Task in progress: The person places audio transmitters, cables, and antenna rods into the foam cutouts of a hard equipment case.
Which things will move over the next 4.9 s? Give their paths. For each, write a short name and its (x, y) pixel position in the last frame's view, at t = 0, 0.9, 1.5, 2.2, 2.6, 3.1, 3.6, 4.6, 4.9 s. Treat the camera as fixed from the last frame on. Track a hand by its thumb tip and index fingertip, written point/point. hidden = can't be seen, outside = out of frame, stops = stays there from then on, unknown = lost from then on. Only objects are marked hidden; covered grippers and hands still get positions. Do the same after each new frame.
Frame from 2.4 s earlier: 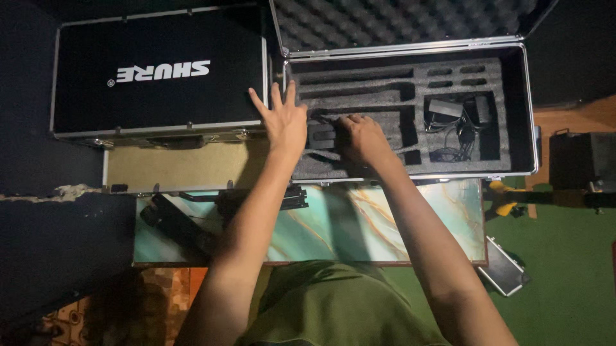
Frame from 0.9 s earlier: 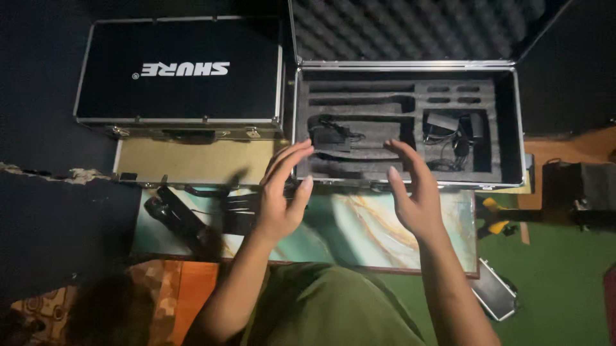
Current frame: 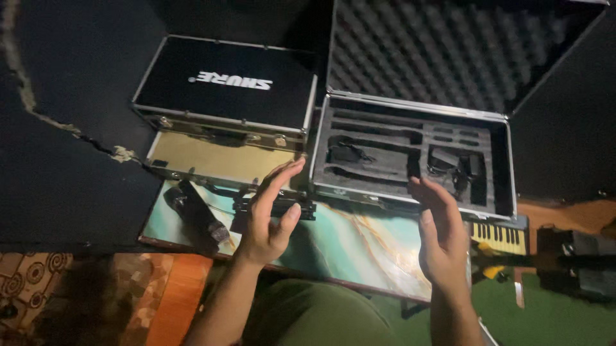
black bodypack transmitter with belt clip: (241, 222) (241, 222) (244, 222) (251, 222) (232, 211) (236, 208) (306, 201) (397, 181) (404, 162)
left hand: (298, 205)/(299, 166) (117, 215)/(123, 187) (226, 218)/(222, 214) (238, 223)/(234, 210) (211, 214)/(213, 197) (216, 209)/(218, 189) (286, 200)/(286, 182) (378, 179)/(378, 165) (350, 148)/(350, 139)
right hand: (423, 213)/(425, 181) (248, 208)/(253, 179) (266, 220)/(276, 209) (264, 229)/(274, 216) (244, 220)/(255, 201) (232, 232)/(259, 193) (301, 222)/(323, 186) (405, 202)/(420, 165) (420, 186)/(423, 146)

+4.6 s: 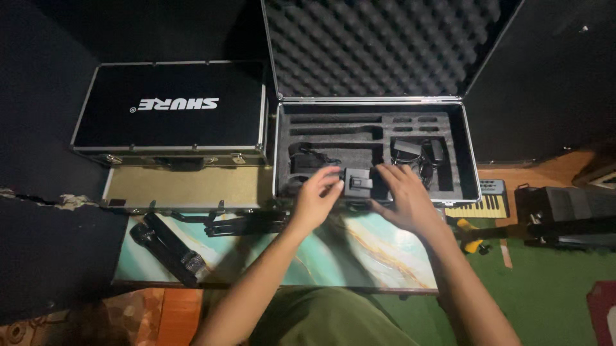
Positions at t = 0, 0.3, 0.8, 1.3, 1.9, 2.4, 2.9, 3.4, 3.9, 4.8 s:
black bodypack transmitter with belt clip: (361, 183) (368, 158) (358, 154) (356, 154) (358, 152) stops
left hand: (341, 185)/(339, 170) (310, 156)/(308, 146) (301, 147)/(301, 145) (303, 150)/(301, 147) (318, 161)/(318, 153) (336, 159)/(327, 145) (337, 157)/(329, 144) (311, 175)/(313, 151) (294, 218)/(292, 184) outside
right hand: (371, 204)/(379, 164) (387, 180)/(384, 139) (378, 155)/(365, 131) (368, 166)/(367, 142) (360, 169)/(363, 151) (357, 169)/(359, 156) (353, 170)/(362, 150) (391, 181)/(396, 161) (396, 214)/(400, 185) (243, 342)/(233, 310)

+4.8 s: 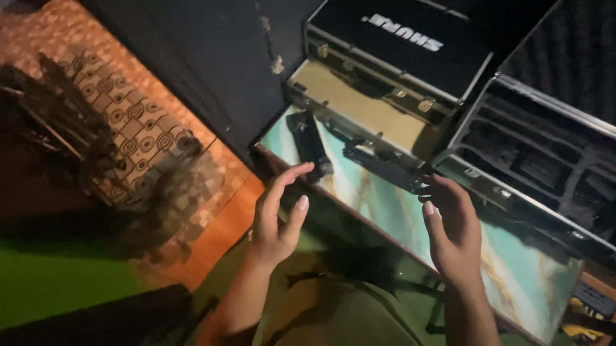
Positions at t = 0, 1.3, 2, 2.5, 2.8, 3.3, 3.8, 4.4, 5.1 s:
black antenna rod: hidden hidden (390, 154) (385, 159) (392, 151) (413, 119) (428, 128) (448, 148) (535, 168)
left hand: (304, 197)/(305, 167) (381, 133)/(385, 122) (366, 155)/(373, 152) (361, 156)/(365, 157) (365, 151)/(370, 148) (376, 106)/(383, 100) (378, 105)/(386, 100) (398, 114)/(402, 119) (478, 139)/(481, 132)
right hand: (427, 207)/(436, 180) (447, 172)/(454, 156) (397, 184)/(402, 170) (399, 183)/(403, 171) (405, 178)/(408, 168) (446, 162)/(446, 160) (480, 187)/(480, 184) (504, 212)/(500, 208) (572, 218)/(569, 214)

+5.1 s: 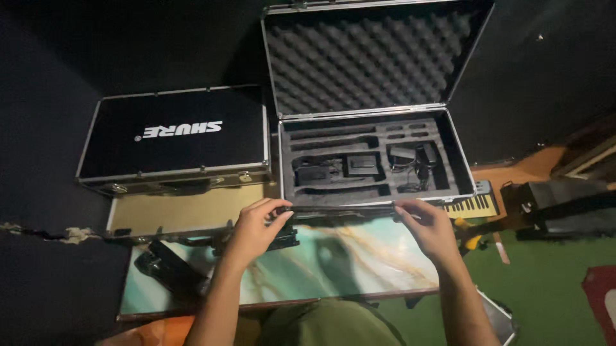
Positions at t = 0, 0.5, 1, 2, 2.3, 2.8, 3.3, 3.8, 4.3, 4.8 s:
black antenna rod: (343, 208) (355, 173) (345, 133) (338, 131) stops
left hand: (290, 215)/(289, 204) (318, 179)/(313, 172) (309, 132)/(307, 124) (304, 126)/(302, 126) (311, 129)/(301, 132) (313, 134)/(302, 130) (311, 137)/(305, 131) (337, 155)/(331, 135) (316, 231)/(308, 201) (203, 281)/(193, 251)
right hand: (398, 211)/(395, 205) (411, 174)/(406, 166) (390, 136)/(385, 124) (380, 126)/(374, 120) (375, 132)/(374, 123) (360, 132)/(371, 127) (363, 132)/(373, 123) (404, 155)/(405, 137) (401, 213)/(394, 190) (311, 235)/(302, 213)

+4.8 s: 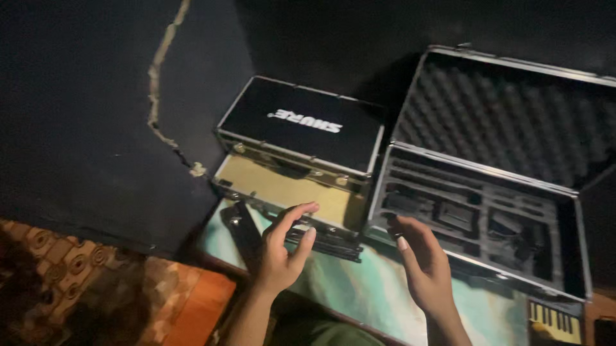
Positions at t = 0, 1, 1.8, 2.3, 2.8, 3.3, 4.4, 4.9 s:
black antenna rod: hidden (314, 240) (321, 254) (322, 249) (324, 245) (353, 251) (455, 203) (443, 178)
left hand: (312, 229)/(312, 205) (290, 244)/(292, 236) (295, 248)/(300, 243) (289, 240)/(290, 235) (270, 229)/(274, 222) (295, 227)/(306, 221) (412, 189)/(409, 186) (406, 167)/(406, 163)
right hand: (400, 243)/(398, 221) (339, 255)/(344, 247) (351, 272)/(351, 262) (352, 265)/(355, 260) (379, 276)/(383, 265) (406, 287)/(412, 276) (504, 244)/(504, 217) (485, 213)/(486, 192)

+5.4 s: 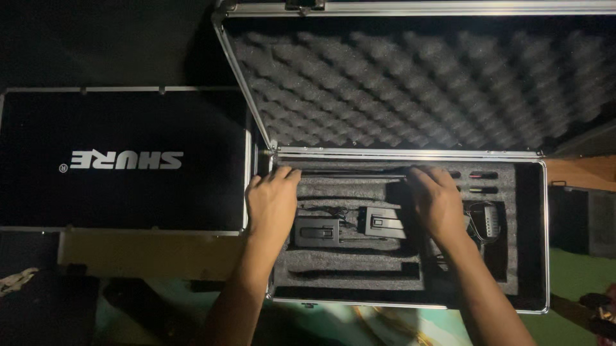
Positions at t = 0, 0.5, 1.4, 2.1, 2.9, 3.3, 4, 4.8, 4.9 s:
black antenna rod: hidden hidden hidden hidden hidden hidden (192, 345) (238, 284) (238, 284)
left hand: (289, 181)/(297, 171) (290, 183)/(297, 171) (312, 194)/(301, 176) outside outside outside outside/(140, 334) (204, 293)/(211, 286) (206, 295)/(213, 287)
right hand: (414, 186)/(411, 170) (409, 182)/(412, 168) (396, 198)/(404, 168) outside outside outside (220, 340)/(223, 319) (266, 290)/(261, 275) (267, 293)/(260, 277)

